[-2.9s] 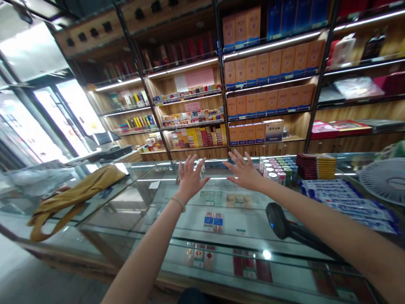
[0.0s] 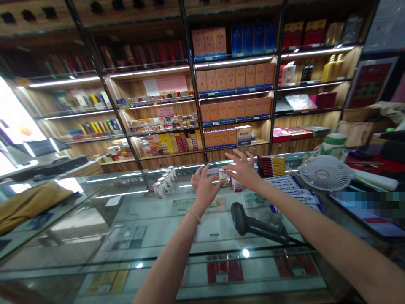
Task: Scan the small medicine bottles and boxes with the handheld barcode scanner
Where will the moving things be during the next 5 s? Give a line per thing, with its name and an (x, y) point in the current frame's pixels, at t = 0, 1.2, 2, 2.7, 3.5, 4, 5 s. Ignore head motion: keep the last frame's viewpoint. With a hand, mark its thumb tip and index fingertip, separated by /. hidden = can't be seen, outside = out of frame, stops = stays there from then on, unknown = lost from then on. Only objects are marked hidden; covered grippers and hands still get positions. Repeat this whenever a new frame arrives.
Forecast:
small white-capped medicine bottle: (224, 178) (239, 180) (241, 177) (241, 179) (235, 179) stops
left hand: (222, 181)/(220, 180) (235, 184)/(235, 181) (241, 187)/(236, 183) (236, 183)/(235, 182) (236, 185)/(230, 174) stops
right hand: (227, 171)/(224, 169) (242, 179)/(237, 169) (243, 173)/(246, 170) (246, 171)/(242, 167) (245, 175)/(243, 172) (244, 176)/(244, 173) (249, 230)/(249, 216)

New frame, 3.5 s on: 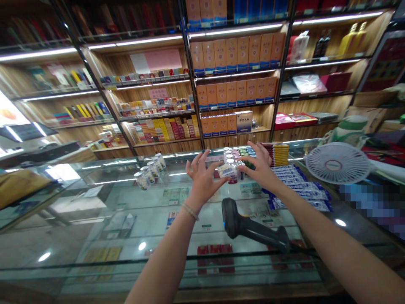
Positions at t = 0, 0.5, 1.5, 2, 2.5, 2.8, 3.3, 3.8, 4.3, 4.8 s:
black handheld barcode scanner: (248, 227) (248, 227) (246, 225) (256, 211) (261, 211) (261, 211) (252, 212) (250, 219) stops
right hand: (239, 166)/(238, 163) (238, 168)/(238, 164) (240, 232)/(241, 215) (256, 222)/(251, 206) (259, 223)/(257, 207) (261, 220)/(257, 207) (251, 217)/(250, 205) (240, 230)/(241, 202) (236, 235)/(239, 199) (242, 176)/(241, 161)

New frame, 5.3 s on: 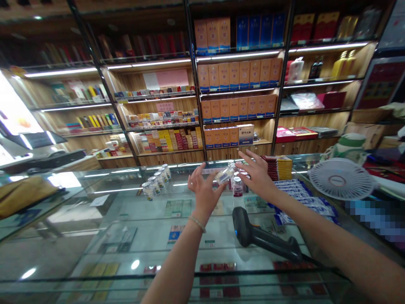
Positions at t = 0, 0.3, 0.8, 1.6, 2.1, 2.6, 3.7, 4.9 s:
small white-capped medicine bottle: (225, 176) (222, 175) (228, 178) (231, 179) (228, 181) (228, 190) (228, 189) (224, 177)
left hand: (224, 182)/(218, 172) (224, 182)/(218, 176) (229, 185)/(225, 181) (235, 188)/(224, 184) (225, 190)/(223, 184) (224, 197)/(224, 190) (225, 195)/(225, 182) (222, 177)/(223, 169)
right hand: (239, 172)/(234, 168) (230, 167)/(228, 164) (232, 170)/(228, 166) (227, 169)/(235, 170) (227, 175)/(227, 170) (225, 185)/(225, 183) (234, 184)/(230, 182) (238, 168)/(233, 167)

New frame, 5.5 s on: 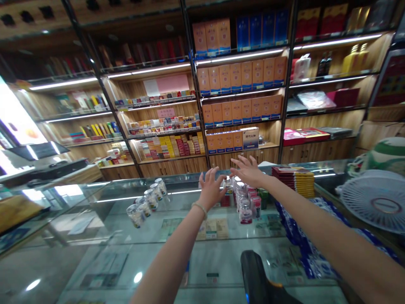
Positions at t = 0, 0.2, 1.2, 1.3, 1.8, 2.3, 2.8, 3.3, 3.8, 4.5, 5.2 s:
small white-capped medicine bottle: (135, 216) (135, 216) (135, 216) (135, 216) (135, 216) (135, 216) (135, 223) (135, 233) (144, 254) (154, 253) (168, 220)
left hand: (225, 188)/(226, 179) (225, 186)/(226, 177) (204, 198)/(203, 177) (195, 203)/(195, 182) (134, 221)/(135, 201) (125, 231)/(124, 211) (128, 235)/(130, 226) (125, 248)/(125, 244) (136, 267)/(134, 264) (146, 274)/(146, 264) (158, 235)/(159, 231)
right hand: (230, 170)/(229, 177) (229, 169)/(229, 176) (227, 185)/(224, 175) (220, 191)/(216, 179) (170, 214)/(168, 199) (136, 227)/(135, 211) (139, 229)/(136, 213) (138, 239)/(134, 228) (150, 257)/(145, 241) (162, 261)/(161, 253) (174, 227)/(173, 222)

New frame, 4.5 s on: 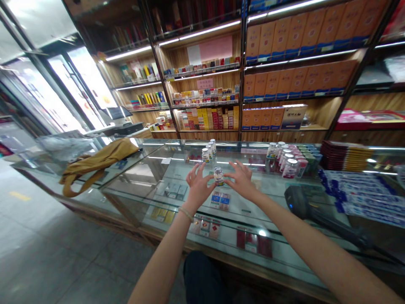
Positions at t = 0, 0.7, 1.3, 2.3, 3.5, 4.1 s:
small white-capped medicine bottle: (218, 176) (236, 154) (286, 150) (294, 159) stops
left hand: (216, 183)/(215, 179) (232, 160)/(231, 159) (282, 151)/(280, 150) (288, 162)/(288, 161) (288, 168)/(288, 163) (282, 156)/(284, 159)
right hand: (225, 180)/(223, 177) (242, 157)/(238, 156) (293, 149)/(288, 150) (299, 162)/(296, 156) (311, 155)/(307, 143) (307, 160)/(305, 153)

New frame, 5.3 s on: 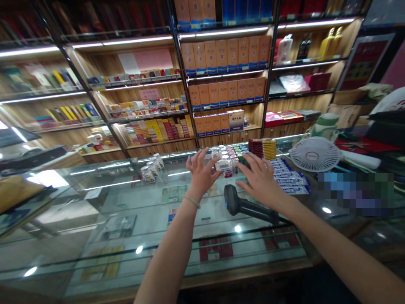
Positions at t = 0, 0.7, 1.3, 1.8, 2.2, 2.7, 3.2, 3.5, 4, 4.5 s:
black handheld barcode scanner: (247, 207) (243, 206) (250, 195) (256, 201) (247, 196) (245, 199) (242, 204) stops
right hand: (237, 180)/(235, 165) (241, 210)/(242, 199) (253, 206)/(249, 189) (259, 211)/(253, 194) (253, 203)/(248, 190) (244, 205)/(245, 193) (239, 208)/(238, 195) (238, 212)/(239, 195) (243, 175)/(241, 166) (232, 160)/(228, 155)

